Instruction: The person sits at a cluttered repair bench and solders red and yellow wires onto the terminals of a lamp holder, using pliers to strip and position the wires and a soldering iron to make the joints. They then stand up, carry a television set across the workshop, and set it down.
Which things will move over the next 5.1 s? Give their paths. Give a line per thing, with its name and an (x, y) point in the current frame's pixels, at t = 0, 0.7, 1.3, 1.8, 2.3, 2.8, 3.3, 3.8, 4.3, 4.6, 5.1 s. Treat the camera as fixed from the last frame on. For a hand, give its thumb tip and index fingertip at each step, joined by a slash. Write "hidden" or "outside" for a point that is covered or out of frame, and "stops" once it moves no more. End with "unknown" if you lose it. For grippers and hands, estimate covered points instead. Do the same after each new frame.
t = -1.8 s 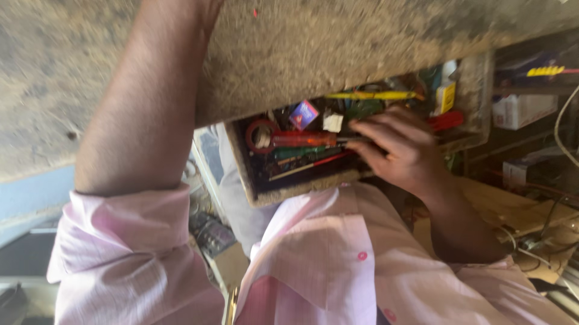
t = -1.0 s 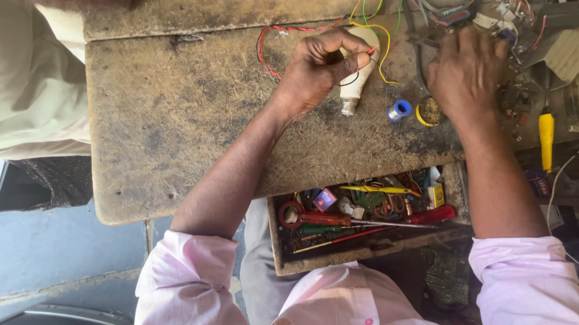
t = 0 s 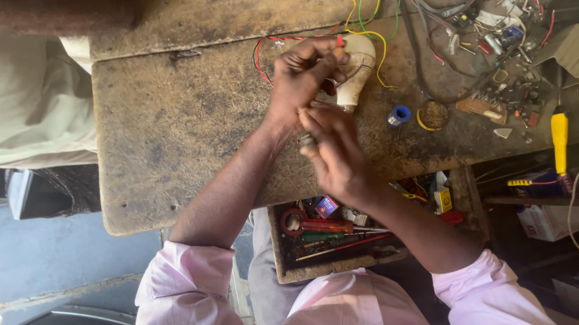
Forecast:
red and black twisted wire: (259, 69) (255, 78) (259, 79) (259, 78) (259, 79) (256, 82) (254, 83) (249, 84) (248, 89) (249, 88) (262, 82)
blue-handled wire stripper pliers: (312, 135) (379, 91) (379, 90) (377, 90) (375, 89) (374, 86) (373, 91) (371, 92) (372, 84) (383, 89) (376, 79)
left hand: (340, 58)/(345, 49) (346, 70)/(353, 58) (358, 82)/(363, 73) (359, 85)/(364, 76) (355, 85)/(360, 75) (366, 99)/(359, 76) (370, 97)/(339, 95) (362, 99)/(320, 102) (359, 89)/(319, 102) (356, 87)/(342, 85) (357, 78)/(362, 68)
right hand: (305, 145)/(309, 112) (369, 91)/(383, 77) (377, 91)/(386, 73) (381, 96)/(384, 76) (382, 98)/(382, 83) (381, 100)/(379, 80) (372, 97)/(369, 96) (364, 94)/(372, 92) (368, 84)/(372, 82) (380, 90)/(386, 86) (378, 83)/(388, 78)

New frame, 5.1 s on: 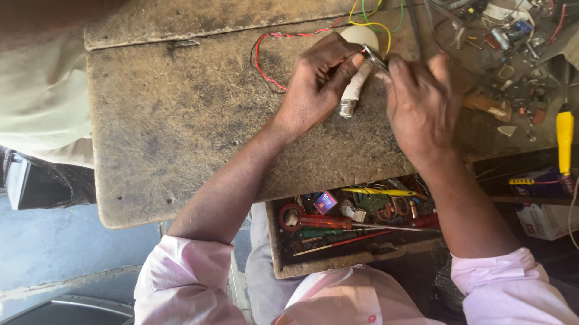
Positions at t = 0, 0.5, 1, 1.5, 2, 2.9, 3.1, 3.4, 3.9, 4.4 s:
blue-handled wire stripper pliers: (380, 63) (380, 67) (380, 67) (415, 64) (433, 64) (382, 76) (379, 73) stops
left hand: (361, 61)/(366, 51) (355, 61)/(360, 52) (355, 61)/(359, 57) (353, 59)/(362, 48) (362, 69)/(367, 60) (353, 54)/(361, 43) (353, 57)/(360, 47) (353, 62)/(360, 49) (351, 57)/(361, 50) (350, 56)/(359, 49)
right hand: (382, 68)/(393, 62) (383, 84)/(397, 76) (396, 84)/(399, 75) (415, 73)/(417, 61) (390, 65)/(400, 57) (374, 80)/(387, 78) (371, 80)/(380, 74) (370, 80)/(380, 75) (368, 78)/(382, 82) (365, 75)/(381, 84)

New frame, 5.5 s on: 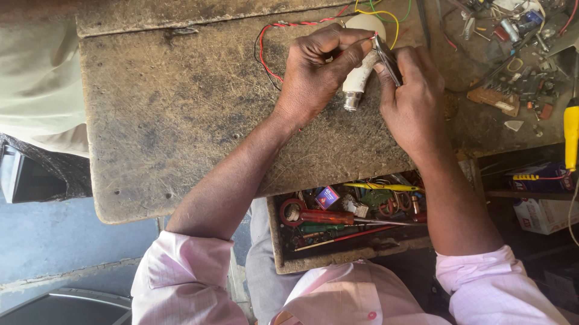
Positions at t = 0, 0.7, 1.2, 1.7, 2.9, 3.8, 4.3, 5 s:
red and black twisted wire: (263, 60) (263, 62) (263, 62) (273, 70) (270, 69) (269, 69) (276, 69) (271, 75)
blue-handled wire stripper pliers: (388, 64) (387, 63) (428, 49) (455, 79) (466, 82) stops
round yellow flux tin: hidden hidden hidden (438, 107) (394, 88) (388, 88) (385, 90) (446, 101)
left hand: (363, 49)/(372, 36) (365, 50)/(370, 39) (360, 44)/(367, 38) (368, 67)/(377, 64) (385, 85)/(386, 75) (382, 81)/(383, 73) (384, 81)/(386, 74) (376, 76)/(369, 77)
right hand: (379, 66)/(392, 68) (379, 66)/(394, 72) (420, 54)/(440, 46) (463, 71)/(478, 51) (382, 108)/(417, 71) (374, 104)/(410, 73) (375, 108)/(410, 71) (433, 115)/(463, 95)

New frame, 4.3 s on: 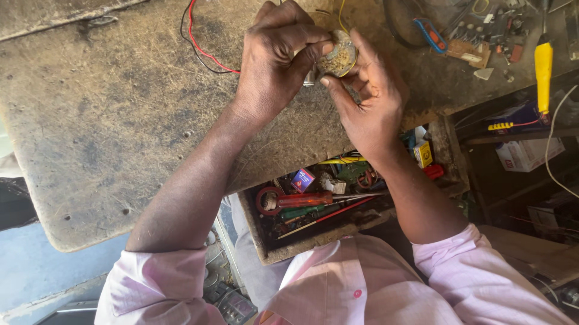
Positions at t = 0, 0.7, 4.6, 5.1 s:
round yellow flux tin: (336, 55) (405, 58) (392, 66) (392, 66)
yellow-handled soldering iron: (544, 53) (544, 53) (468, 144) (466, 144)
left hand: (330, 45)/(329, 36) (320, 40)/(313, 43) (291, 62)/(286, 70) unknown
right hand: (327, 78)/(357, 28) (394, 75)/(423, 47) (498, 156)/(491, 160) (497, 156)/(491, 159)

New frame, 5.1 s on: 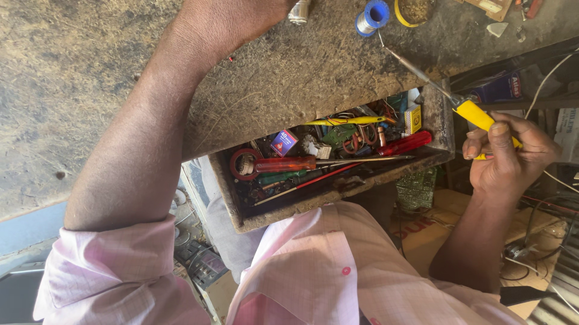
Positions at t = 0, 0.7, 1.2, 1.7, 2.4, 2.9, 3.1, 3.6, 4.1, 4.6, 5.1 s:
yellow-handled soldering iron: (469, 110) (526, 92) (477, 70) (463, 66) (462, 65) (456, 65) (455, 65) (453, 67) (450, 70) (448, 71) (446, 74)
right hand: (500, 125)/(492, 128) (536, 121)/(546, 112) (495, 99)/(511, 89) (483, 93)/(497, 86) (476, 93)/(492, 87) (466, 94)/(484, 89) (469, 95)/(483, 90) (464, 94)/(479, 94) (461, 95)/(473, 95) (455, 100)/(473, 97) (458, 98)/(470, 100)

